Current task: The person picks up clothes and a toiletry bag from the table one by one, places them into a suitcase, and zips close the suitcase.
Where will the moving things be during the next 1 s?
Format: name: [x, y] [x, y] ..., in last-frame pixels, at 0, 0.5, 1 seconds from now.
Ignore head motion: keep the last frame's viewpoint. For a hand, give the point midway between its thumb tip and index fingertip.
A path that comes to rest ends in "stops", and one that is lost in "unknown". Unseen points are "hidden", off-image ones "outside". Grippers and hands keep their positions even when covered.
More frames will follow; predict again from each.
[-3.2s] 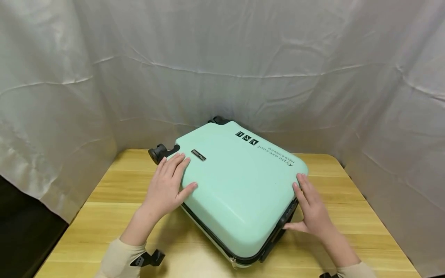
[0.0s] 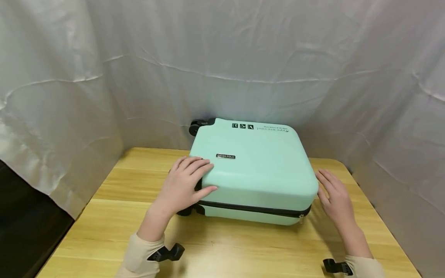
left hand: [216, 177] [198, 178] [198, 182]
right hand: [318, 180] [320, 193] [322, 203]

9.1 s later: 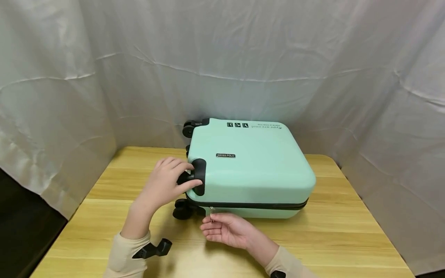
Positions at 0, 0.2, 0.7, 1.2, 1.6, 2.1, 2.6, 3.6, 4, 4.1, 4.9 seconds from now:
metal zipper pull: [211, 211] [211, 211] [211, 211] [211, 211] [211, 211] [211, 211] [211, 211] [209, 209] [205, 209] [201, 210] [190, 206]
left hand: [198, 177] [195, 177] [186, 194] [191, 212] [199, 221] [205, 222] [209, 216] [209, 215] [205, 215] [202, 215] [188, 211]
right hand: [210, 218] [214, 219] [230, 216] [243, 215] [249, 211] [257, 189] [249, 179] stops

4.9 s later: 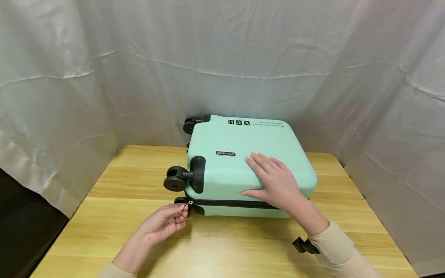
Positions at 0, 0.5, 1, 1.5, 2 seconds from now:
right hand: [246, 177] [245, 177] [219, 175] [202, 179] [198, 179]

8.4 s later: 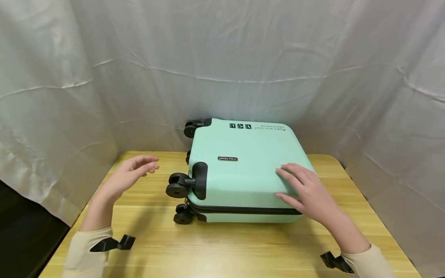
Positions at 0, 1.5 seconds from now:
left hand: [158, 162] [203, 154]
right hand: [277, 183] [306, 196]

